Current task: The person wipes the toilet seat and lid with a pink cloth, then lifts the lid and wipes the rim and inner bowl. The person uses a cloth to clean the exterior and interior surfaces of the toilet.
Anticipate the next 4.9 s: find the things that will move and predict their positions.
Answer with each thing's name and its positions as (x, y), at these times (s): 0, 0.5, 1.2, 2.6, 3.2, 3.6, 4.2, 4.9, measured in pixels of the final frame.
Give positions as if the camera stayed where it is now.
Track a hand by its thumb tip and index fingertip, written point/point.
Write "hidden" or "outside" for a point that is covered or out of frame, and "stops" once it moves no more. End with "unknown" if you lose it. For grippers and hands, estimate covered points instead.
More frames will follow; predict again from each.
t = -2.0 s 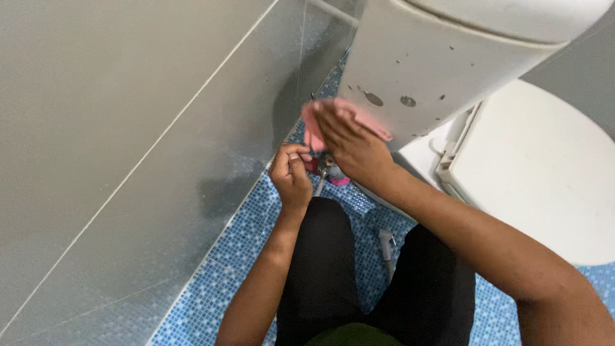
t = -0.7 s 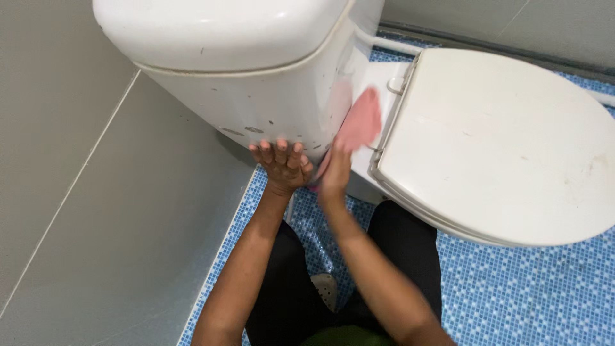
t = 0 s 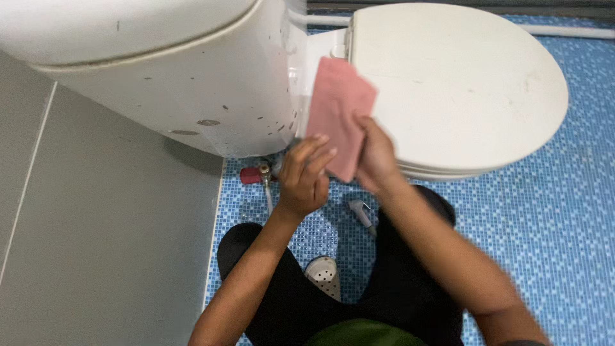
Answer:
pink cloth: (338, 115) (386, 92) (423, 78) (409, 121) (400, 136) (538, 104) (547, 78) (529, 123)
left hand: (319, 164)/(332, 147) (341, 144)/(352, 125) (377, 105)/(388, 93) (336, 89)/(350, 78) (359, 104)/(376, 93) (437, 99)/(458, 90) (465, 96)/(476, 69) (461, 96)/(471, 70)
right hand: (360, 115)/(345, 119) (391, 120)/(365, 101) (406, 117)/(384, 93) (389, 157)/(363, 128) (394, 181)/(362, 159) (503, 104)/(512, 74) (512, 87)/(518, 56) (501, 143)/(499, 110)

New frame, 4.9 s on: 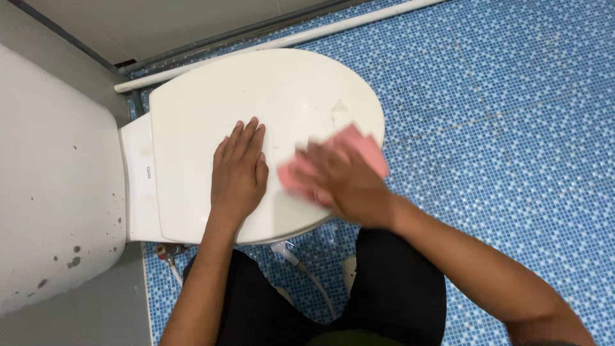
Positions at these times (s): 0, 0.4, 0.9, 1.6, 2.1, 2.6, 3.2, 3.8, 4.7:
pink cloth: (332, 165) (342, 99) (327, 98) (266, 134) (251, 110) (230, 127) (277, 169) (332, 179) (284, 225)
left hand: (260, 160)/(260, 129) (259, 159)/(258, 130) (254, 155)/(255, 126) (170, 158)/(174, 135) (158, 178)/(158, 155) (140, 185)/(151, 171) (134, 194)/(144, 181) (205, 173)/(220, 163) (145, 207)/(158, 194)
right hand: (314, 193)/(295, 166) (308, 122)/(298, 94) (295, 118)/(288, 81) (246, 161)/(231, 137) (229, 134)/(218, 105) (215, 157)/(192, 122) (260, 197)/(240, 166) (324, 213)/(297, 182) (299, 268)/(247, 255)

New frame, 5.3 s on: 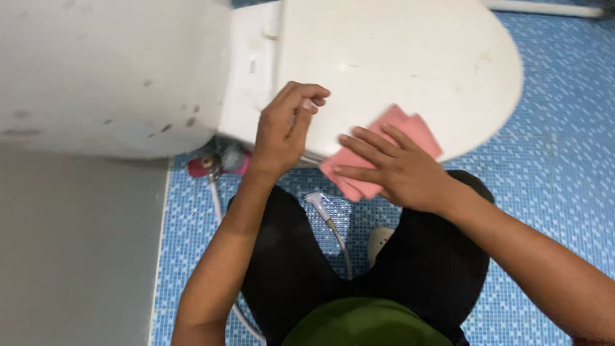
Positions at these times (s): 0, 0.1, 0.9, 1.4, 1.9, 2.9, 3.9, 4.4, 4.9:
pink cloth: (381, 154) (417, 146) (485, 70) (461, 43) (450, 53) (455, 43) (454, 96) (472, 121) (428, 89)
left hand: (309, 102)/(324, 95) (345, 100)/(357, 90) (395, 102)/(415, 68) (381, 88)/(399, 53) (361, 88)/(382, 56) (359, 83)/(365, 77) (378, 128)/(379, 119) (366, 123)/(368, 121) (372, 122)/(368, 117)
right hand: (372, 188)/(332, 169) (401, 175)/(373, 149) (450, 81)/(463, 44) (427, 52)/(428, 22) (418, 69)/(419, 29) (414, 63)/(408, 28) (447, 126)/(424, 111) (462, 152)/(433, 135) (424, 127)/(394, 107)

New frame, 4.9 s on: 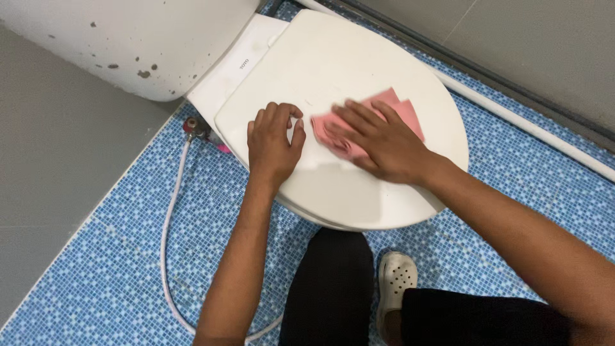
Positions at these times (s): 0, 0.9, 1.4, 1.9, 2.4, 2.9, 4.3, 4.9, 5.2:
pink cloth: (367, 126) (367, 75) (378, 100) (370, 110) (381, 97) (337, 76) (407, 118) (435, 154) (408, 109)
left hand: (301, 123)/(298, 116) (301, 109)/(301, 105) (300, 107)/(296, 103) (297, 111)/(291, 101) (297, 96)/(292, 76) (289, 100)/(291, 78) (352, 128)/(342, 100) (350, 132)/(341, 107) (352, 136)/(342, 109)
right hand: (351, 159)/(329, 123) (345, 97)/(329, 72) (363, 125)/(344, 106) (358, 144)/(335, 109) (371, 127)/(347, 94) (320, 107)/(305, 73) (386, 138)/(376, 110) (412, 174)/(403, 139) (385, 125)/(383, 88)

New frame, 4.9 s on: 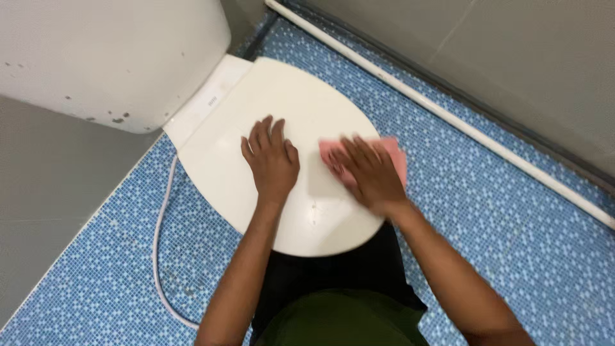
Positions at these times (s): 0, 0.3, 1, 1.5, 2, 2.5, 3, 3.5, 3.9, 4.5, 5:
pink cloth: (364, 163) (343, 122) (372, 180) (355, 193) (278, 195) (239, 215) (276, 256) (238, 159) (297, 94) (275, 87) (276, 83)
left hand: (288, 145)/(280, 123) (291, 147)/(281, 124) (297, 166)/(284, 139) (266, 201)/(266, 179) (220, 203)/(226, 190) (162, 227)/(172, 211) (167, 227)/(179, 213) (190, 181)/(181, 168) (232, 154)/(222, 139) (229, 148)/(223, 130) (218, 151)/(213, 136)
right hand: (345, 181)/(335, 151) (324, 136)/(319, 104) (352, 197)/(351, 164) (332, 199)/(338, 167) (263, 215)/(245, 187) (234, 241)/(206, 220) (272, 285)/(246, 264) (229, 184)/(214, 161) (269, 108)/(272, 76) (253, 100)/(249, 75) (252, 100)/(250, 68)

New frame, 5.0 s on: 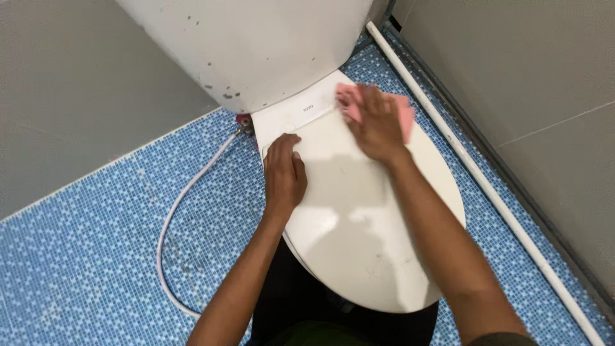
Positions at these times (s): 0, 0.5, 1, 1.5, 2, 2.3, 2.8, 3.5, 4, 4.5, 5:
pink cloth: (376, 112) (372, 129) (356, 146) (337, 196) (302, 192) (335, 229) (304, 165) (305, 141) (403, 248) (399, 258) (420, 266)
left hand: (294, 155)/(297, 139) (265, 151)/(267, 136) (261, 154)/(262, 138) (259, 163)/(265, 153) (246, 174)/(255, 166) (257, 178)/(268, 172) (253, 185)/(263, 180) (258, 189)/(266, 183) (303, 190)/(315, 178) (333, 203)/(346, 189) (389, 210)/(404, 185)
right hand: (344, 119)/(355, 87) (345, 138)/(348, 108) (330, 159)/(326, 128) (315, 211)/(302, 185) (282, 219)/(273, 191) (317, 253)/(302, 221) (283, 179)/(277, 148) (279, 155)/(274, 124) (375, 251)/(377, 220) (366, 256)/(368, 231) (388, 272)/(400, 242)

